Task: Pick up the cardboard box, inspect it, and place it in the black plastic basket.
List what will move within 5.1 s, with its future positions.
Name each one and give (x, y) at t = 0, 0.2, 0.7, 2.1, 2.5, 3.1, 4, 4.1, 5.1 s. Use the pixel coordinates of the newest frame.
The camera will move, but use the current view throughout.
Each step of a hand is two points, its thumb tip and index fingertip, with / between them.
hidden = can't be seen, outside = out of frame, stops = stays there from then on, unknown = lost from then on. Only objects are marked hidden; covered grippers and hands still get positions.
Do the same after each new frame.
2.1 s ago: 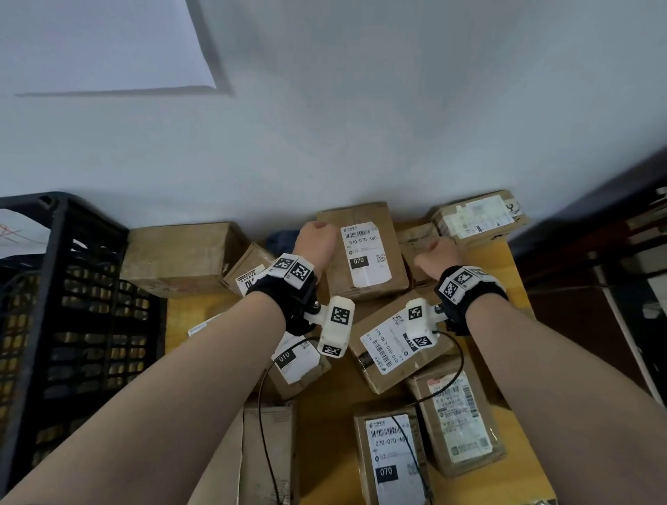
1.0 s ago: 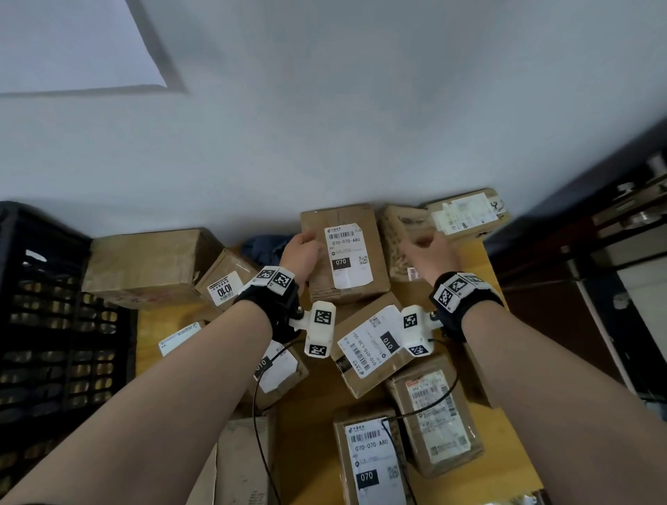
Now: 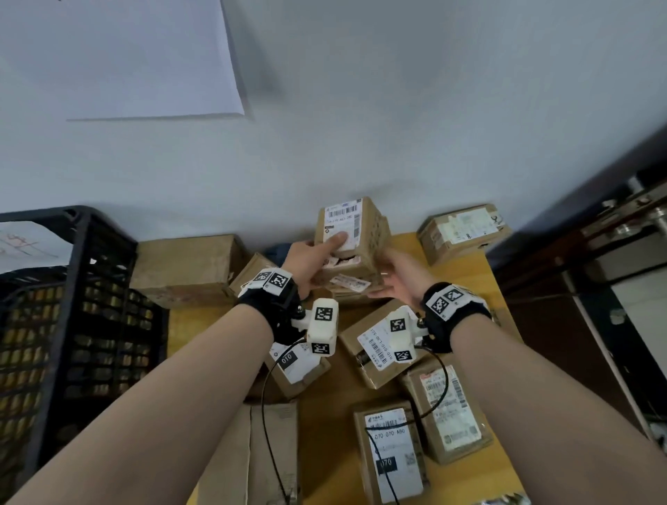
small taped cardboard box with torn label: (351, 245) (342, 251) (380, 256) (341, 235) (271, 243) (168, 237) hidden hidden hidden
worn cardboard box with pale yellowish label: (464, 232) (464, 232) (464, 232) (487, 211) (351, 252) (299, 327) stops
wide cardboard box with white 070 label: (379, 260) (379, 256) (412, 261) (390, 253) stops
left hand: (349, 235)/(337, 248) (330, 244)/(330, 254) (367, 247)/(370, 260) (326, 225)/(327, 239) (253, 239)/(256, 249) (132, 230)/(144, 233) unknown
right hand: (374, 251)/(362, 256) (378, 258)/(373, 254) (415, 261)/(413, 263) (468, 220)/(497, 217) (347, 248)/(369, 235) (245, 218)/(253, 215) unknown

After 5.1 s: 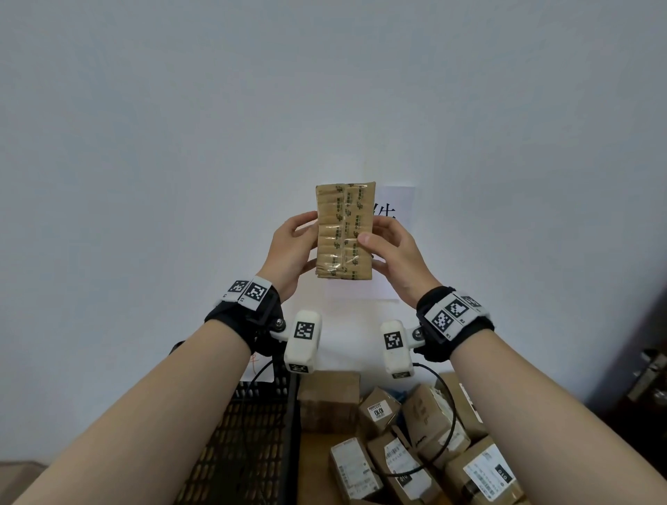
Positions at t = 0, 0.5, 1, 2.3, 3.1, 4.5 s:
small taped cardboard box with torn label: (345, 231) (342, 225) (348, 227) (349, 226) (348, 214) (348, 214)
left hand: (325, 221)/(319, 216) (328, 222)/(318, 222) (335, 215)/(320, 213) (321, 196)/(334, 214) (321, 227)/(326, 204) (330, 229)/(330, 207)
right hand: (361, 235)/(363, 222) (379, 222)/(385, 212) (370, 222)/(376, 219) (380, 197)/(356, 213) (370, 224)/(357, 210) (365, 229)/(365, 205)

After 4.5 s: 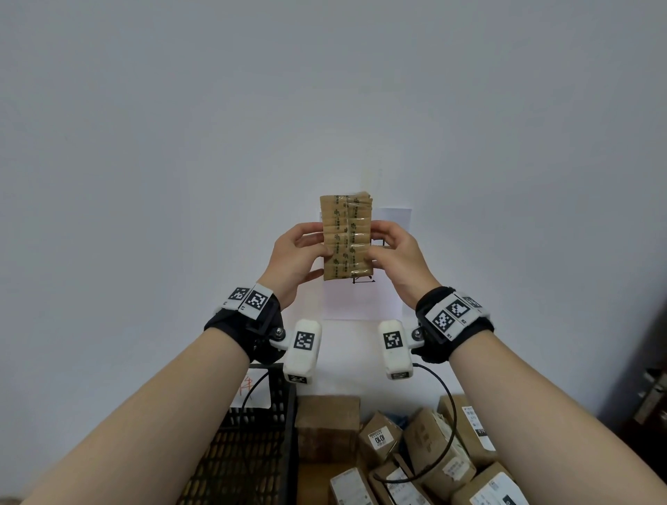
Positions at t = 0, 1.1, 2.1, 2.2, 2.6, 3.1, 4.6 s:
small taped cardboard box with torn label: (346, 236) (351, 234) (354, 231) (352, 233) (353, 242) (340, 254) (353, 266)
left hand: (329, 252)/(328, 230) (324, 247)/(332, 231) (336, 247)/(326, 236) (341, 247)/(320, 231) (337, 243)/(322, 241) (332, 250)/(310, 249) (342, 252)/(333, 254)
right hand: (363, 252)/(363, 227) (374, 245)/(364, 225) (369, 250)/(373, 237) (372, 252)/(380, 234) (378, 233)/(372, 237) (359, 231)/(343, 237) (374, 254)/(376, 237)

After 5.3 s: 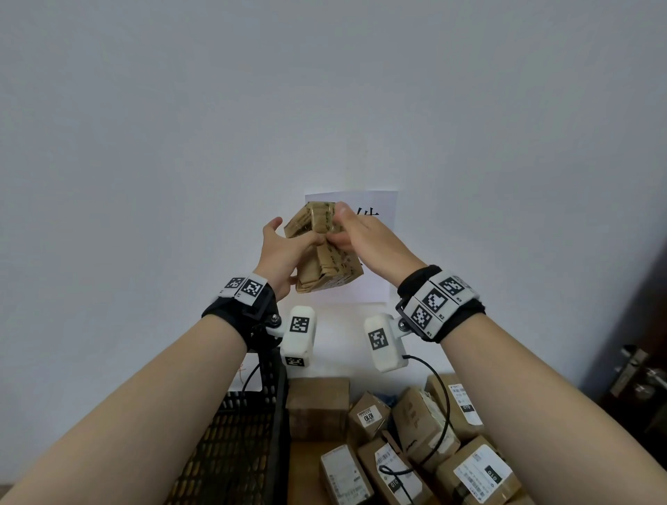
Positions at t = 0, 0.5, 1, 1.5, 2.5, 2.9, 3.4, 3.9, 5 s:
small taped cardboard box with torn label: (324, 246) (331, 231) (336, 236) (331, 233) (330, 238) (331, 235) (323, 245) (338, 254) (326, 267)
left hand: (321, 237)/(280, 221) (313, 230)/(306, 219) (328, 240)/(297, 225) (336, 240)/(310, 217) (333, 234)/(317, 230) (331, 229)/(323, 228) (333, 243)/(297, 222) (344, 275)/(315, 223) (321, 249)/(310, 239)
right hand: (338, 201)/(319, 233) (358, 235)/(359, 213) (356, 207)/(343, 215) (340, 210)/(326, 228) (360, 208)/(350, 206) (354, 204)/(344, 220) (349, 223)/(338, 229) (357, 207)/(347, 212) (345, 230)/(343, 228)

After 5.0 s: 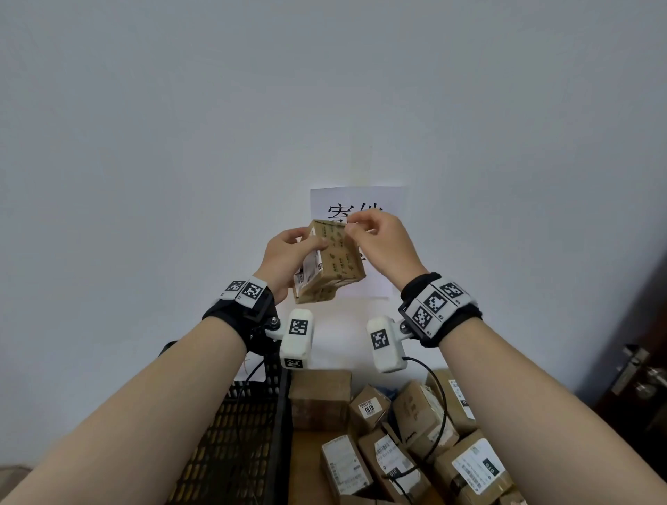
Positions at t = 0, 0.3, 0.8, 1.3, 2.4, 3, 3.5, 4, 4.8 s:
small taped cardboard box with torn label: (329, 259) (341, 251) (345, 250) (345, 249) (346, 252) (344, 240) (334, 231) (348, 230) (337, 238)
left hand: (325, 242)/(315, 232) (350, 240)/(323, 209) (336, 228)/(333, 236) (340, 244)/(329, 243) (338, 219)/(342, 233) (340, 239)/(335, 241) (319, 221)/(331, 228) (348, 246)/(315, 227) (339, 260)/(312, 223)
right hand: (348, 223)/(347, 221) (363, 214)/(349, 236) (360, 221)/(363, 238) (346, 239)/(360, 239) (355, 217)/(358, 236) (348, 237)/(356, 239) (357, 221)/(355, 231) (346, 228)/(369, 219) (348, 239)/(356, 215)

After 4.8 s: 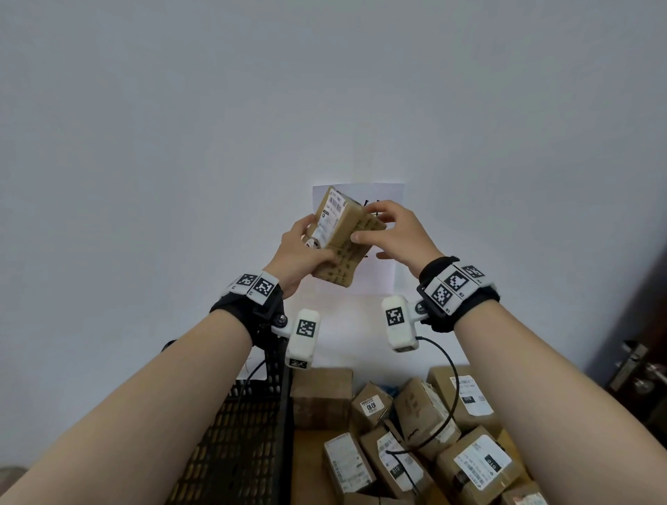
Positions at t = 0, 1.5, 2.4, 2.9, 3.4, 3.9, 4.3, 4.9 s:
small taped cardboard box with torn label: (342, 235) (299, 277) (204, 388) (197, 414) stops
left hand: (344, 257)/(316, 220) (287, 245)/(283, 248) (162, 356)/(171, 361) (170, 372)/(185, 383) (172, 374)/(186, 383) (225, 330)/(245, 341) (321, 334)/(338, 346) (400, 383)/(408, 394)
right hand: (353, 236)/(361, 212) (302, 246)/(306, 265) (213, 380)/(216, 384) (204, 415)/(213, 419) (202, 417)/(212, 423) (247, 360)/(245, 365) (357, 357)/(354, 360) (433, 405)/(447, 413)

